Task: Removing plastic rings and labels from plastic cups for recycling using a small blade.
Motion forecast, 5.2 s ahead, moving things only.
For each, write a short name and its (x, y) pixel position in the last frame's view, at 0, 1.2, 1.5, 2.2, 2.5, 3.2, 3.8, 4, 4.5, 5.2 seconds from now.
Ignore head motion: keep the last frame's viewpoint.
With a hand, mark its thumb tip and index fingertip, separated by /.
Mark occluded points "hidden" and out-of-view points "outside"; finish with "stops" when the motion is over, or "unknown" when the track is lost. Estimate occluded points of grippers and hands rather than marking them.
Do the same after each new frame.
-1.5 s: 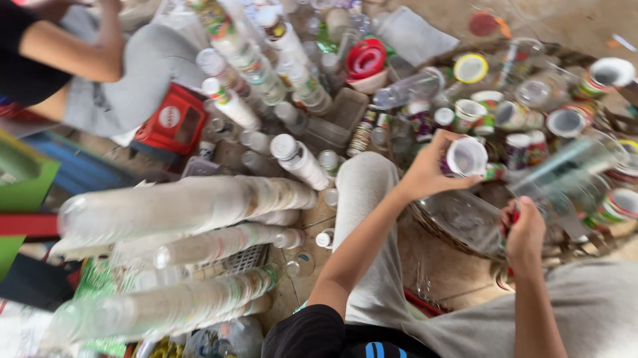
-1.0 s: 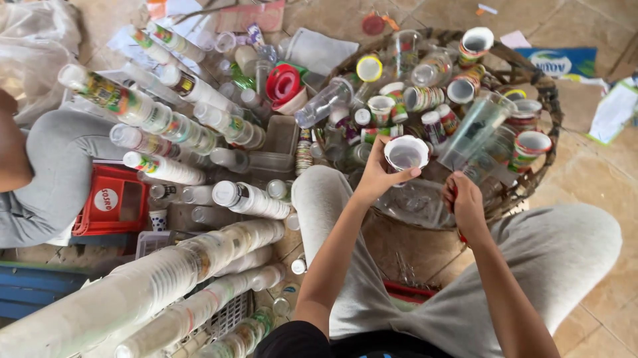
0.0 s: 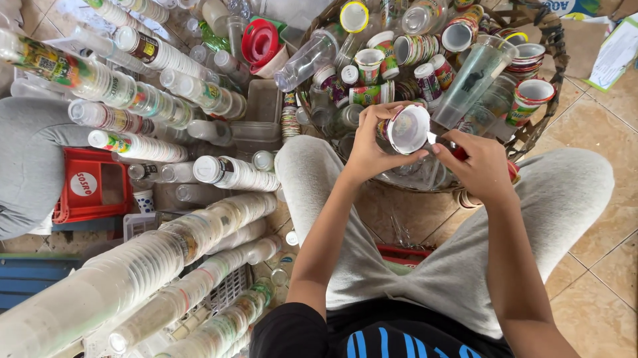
white plastic cup with purple label: (404, 129) (400, 128) (401, 125) (399, 122) (400, 118) (389, 110) (375, 106) (378, 110) (363, 105) (384, 110)
red utility knife: (467, 155) (455, 154) (455, 152) (466, 149) (468, 148) (464, 145) (454, 167) (453, 169) (440, 146) (441, 148)
left hand: (425, 153)/(393, 121) (418, 151)/(386, 121) (418, 149)/(388, 117) (419, 149)/(387, 117) (419, 141)/(391, 109) (412, 133)/(379, 102) (397, 122)/(368, 103) (394, 123)/(366, 103) (381, 120)/(349, 94) (408, 128)/(373, 91)
right hand: (436, 145)/(444, 144) (422, 144)/(437, 139) (423, 141)/(438, 134) (429, 136)/(425, 121) (431, 130)/(429, 120) (425, 131)/(420, 122) (414, 168)/(422, 163) (415, 172)/(420, 163) (411, 143)/(418, 141) (434, 126)/(433, 110)

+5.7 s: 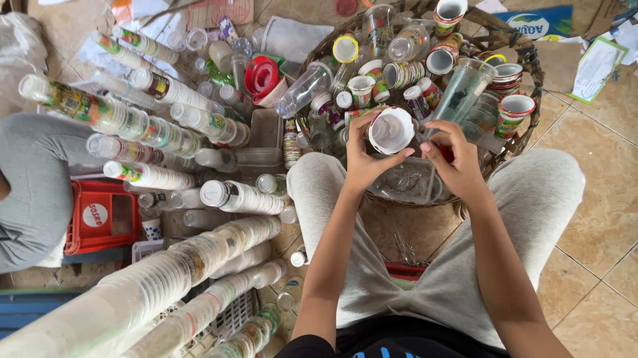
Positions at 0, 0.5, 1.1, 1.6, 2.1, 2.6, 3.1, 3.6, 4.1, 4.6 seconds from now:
white plastic cup with purple label: (390, 132) (388, 131) (413, 152) (409, 135) (415, 148) (428, 203) (410, 198) (407, 193) (410, 180) (396, 135)
red utility knife: (446, 154) (454, 156) (461, 146) (457, 151) (537, 149) (463, 147) (451, 136) (441, 131) (461, 137) (458, 141)
left hand: (412, 151)/(379, 114) (407, 151)/(377, 114) (426, 175)/(414, 134) (425, 157)/(409, 121) (417, 175)/(418, 130) (410, 218)/(439, 198) (390, 214)/(431, 194) (390, 207)/(423, 185) (400, 194)/(424, 162) (402, 152)/(391, 112)
right hand: (424, 142)/(427, 125) (424, 146)/(427, 126) (438, 131)/(437, 116) (433, 138)/(431, 127) (589, 110)/(573, 99) (475, 124)/(490, 92) (544, 191)/(530, 186) (533, 126)/(541, 103) (474, 116)/(467, 114) (460, 113)/(462, 111)

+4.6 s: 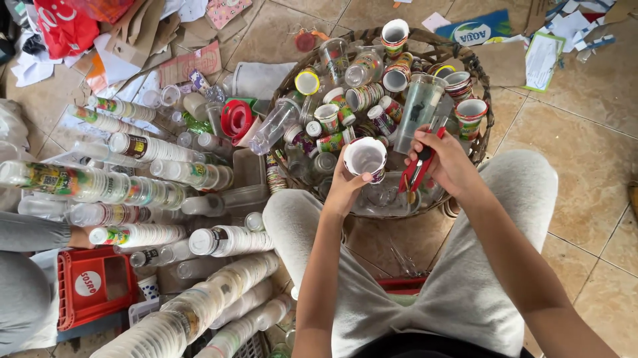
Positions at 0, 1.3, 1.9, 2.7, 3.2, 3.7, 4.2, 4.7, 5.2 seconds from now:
white plastic cup with purple label: (366, 160) (354, 161) (353, 154) (340, 154) (344, 167) (351, 171) (357, 170) (370, 180) (355, 173)
red utility knife: (423, 157) (383, 194) (385, 190) (399, 171) (399, 175) (409, 170) (422, 181) (424, 166) (420, 171)
left hand: (374, 176)/(358, 139) (359, 189)/(346, 144) (364, 178)/(348, 143) (360, 168)/(328, 141) (375, 176)/(335, 143) (374, 177)/(341, 150) (380, 183)/(357, 148) (390, 198)/(375, 156) (378, 187)/(357, 147)
right hand: (419, 133)/(420, 130) (374, 175)/(374, 185) (379, 180)/(373, 186) (407, 138)/(395, 149) (396, 160)/(383, 153) (393, 166)/(387, 143) (402, 183)/(385, 167) (402, 171)/(391, 159) (400, 182)/(383, 170)

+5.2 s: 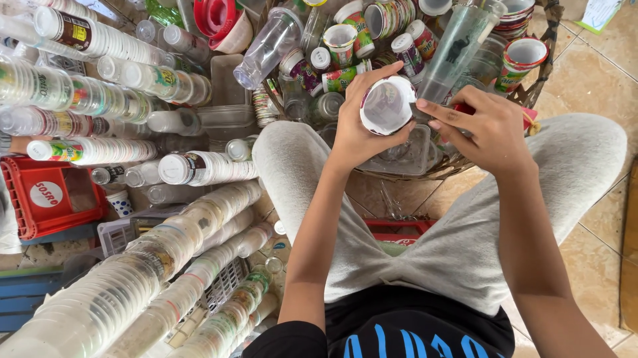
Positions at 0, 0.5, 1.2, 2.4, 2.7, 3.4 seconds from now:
white plastic cup with purple label: (387, 105) (381, 96) (354, 95) (381, 102) (387, 105) (405, 111)
red utility knife: (467, 111) (458, 114) (428, 120) (431, 123) (437, 121) (451, 115)
left hand: (411, 127)/(398, 70) (419, 126)/(376, 62) (337, 96)/(336, 71) (359, 85)/(381, 67) (361, 82)/(393, 69) (395, 102)/(369, 62)
right hand: (435, 121)/(420, 105) (428, 121)/(415, 102) (397, 128)/(381, 112) (398, 127)/(389, 114) (402, 123)/(394, 111) (421, 120)/(416, 99)

